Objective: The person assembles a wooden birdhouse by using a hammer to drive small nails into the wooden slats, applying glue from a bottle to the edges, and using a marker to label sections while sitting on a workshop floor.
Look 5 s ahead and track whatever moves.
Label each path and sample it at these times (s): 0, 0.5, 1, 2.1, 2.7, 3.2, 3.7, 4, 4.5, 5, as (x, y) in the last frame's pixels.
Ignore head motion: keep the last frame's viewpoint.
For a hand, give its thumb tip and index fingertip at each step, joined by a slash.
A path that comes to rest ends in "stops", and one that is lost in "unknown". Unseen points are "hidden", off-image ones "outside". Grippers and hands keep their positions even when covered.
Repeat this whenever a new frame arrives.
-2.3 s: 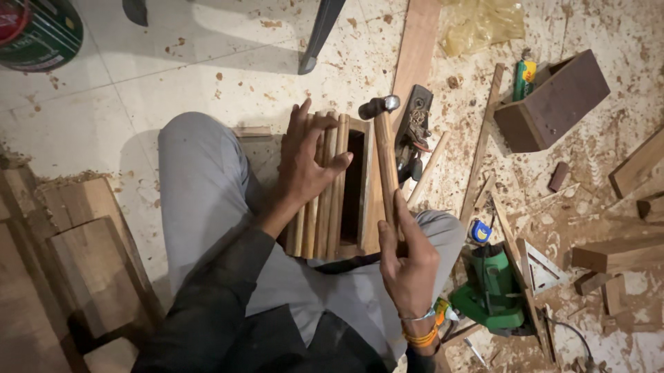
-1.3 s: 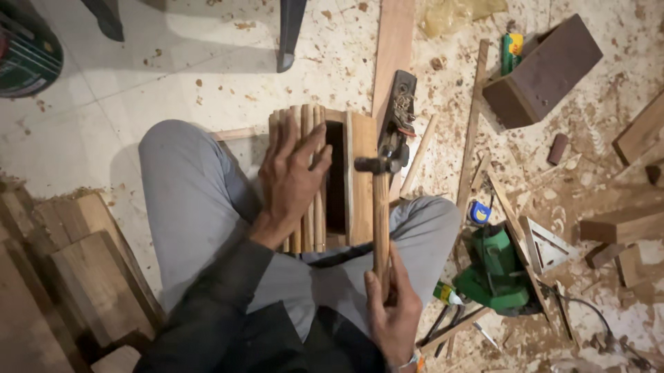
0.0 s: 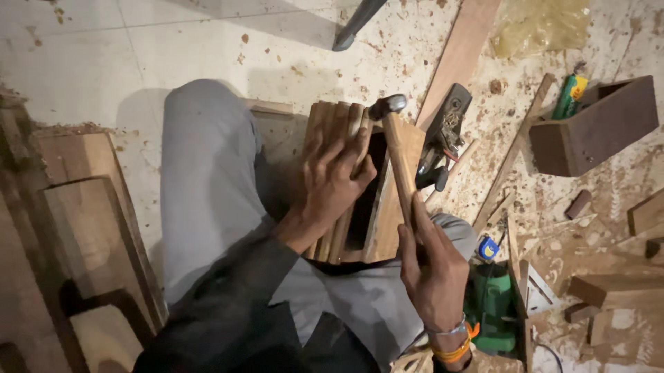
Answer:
wooden-handled hammer: (402, 171) (404, 180) (435, 165) (434, 165) (419, 174) (434, 220) (417, 268) (396, 289) (406, 305) (436, 335)
slatted wooden birdhouse: (358, 184) (358, 186) (359, 183) (360, 186) (363, 186) (359, 180) (363, 157) (359, 155) stops
left hand: (367, 158)/(365, 129) (365, 159)/(367, 129) (365, 156)/(363, 129) (366, 156)/(367, 128) (367, 160)/(367, 132) (360, 189)/(347, 141) (358, 198)/(306, 118) (356, 196)/(304, 117) (354, 196)/(305, 118) (351, 196)/(299, 117)
right hand: (405, 228)/(421, 196) (410, 233)/(425, 202) (426, 234)/(445, 205) (422, 232)/(439, 204) (418, 230)/(430, 200) (409, 267)/(428, 242) (392, 315)/(416, 288) (388, 336)/(413, 310) (397, 353)/(421, 327) (414, 364)/(435, 343)

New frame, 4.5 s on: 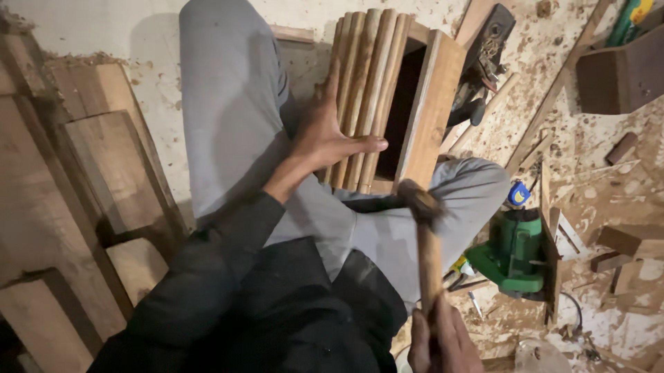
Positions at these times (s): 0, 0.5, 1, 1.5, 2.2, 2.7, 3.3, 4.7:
wooden-handled hammer: (428, 264) (457, 297) (407, 261) (384, 246) (394, 251) (393, 247) (405, 256) hidden
left hand: (381, 147)/(332, 58) (378, 147)/(326, 57) (372, 169)/(315, 76) (373, 170)/(317, 75) (376, 169)/(324, 76) (378, 171)/(326, 82) (379, 175)/(327, 84) (389, 129)/(355, 45)
right hand: (415, 311)/(444, 286) (431, 324)/(454, 305) (396, 303)/(421, 282) (384, 293)/(399, 270) (394, 296)/(409, 274) (398, 297)/(411, 272) (408, 299)/(423, 272) (357, 321)/(350, 317)

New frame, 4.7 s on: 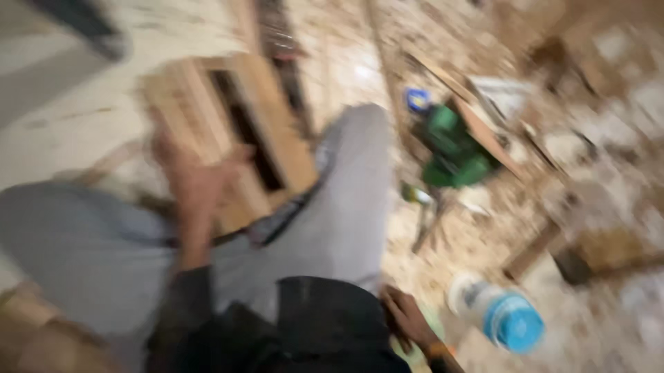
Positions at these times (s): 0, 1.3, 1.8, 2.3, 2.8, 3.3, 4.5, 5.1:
slatted wooden birdhouse: (230, 143) (207, 142) (203, 144) (202, 144) (198, 140) (200, 140) (199, 127) (202, 128)
left hand: (244, 155)/(156, 124) (177, 137)/(117, 116) (202, 136)/(127, 95) (198, 135)/(129, 97) (196, 133)/(124, 95) (197, 134)/(124, 95) (164, 67)/(139, 45) (167, 70)/(141, 46)
right hand: (385, 296)/(382, 295) (222, 180)/(225, 149) (227, 190)/(223, 163) (224, 195)/(216, 161) (238, 222)/(219, 186) (239, 219)/(224, 198) (236, 206)/(234, 197) (237, 206)/(241, 177)

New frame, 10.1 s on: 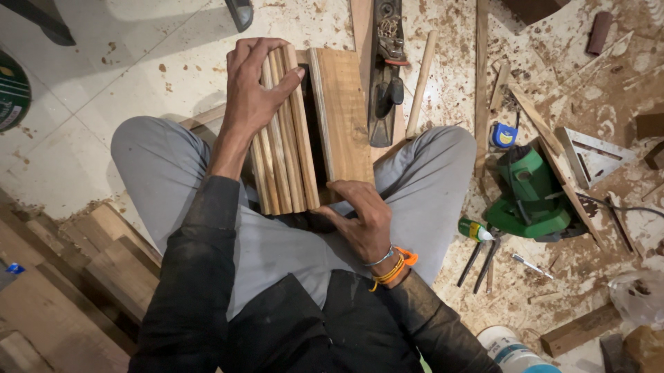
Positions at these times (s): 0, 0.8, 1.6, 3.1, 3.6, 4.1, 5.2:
slatted wooden birdhouse: (309, 131) (310, 133) hidden hidden (309, 149) (337, 136) (335, 132)
rounded wooden slat: (302, 127) (302, 130) hidden hidden hidden (325, 130) (322, 126)

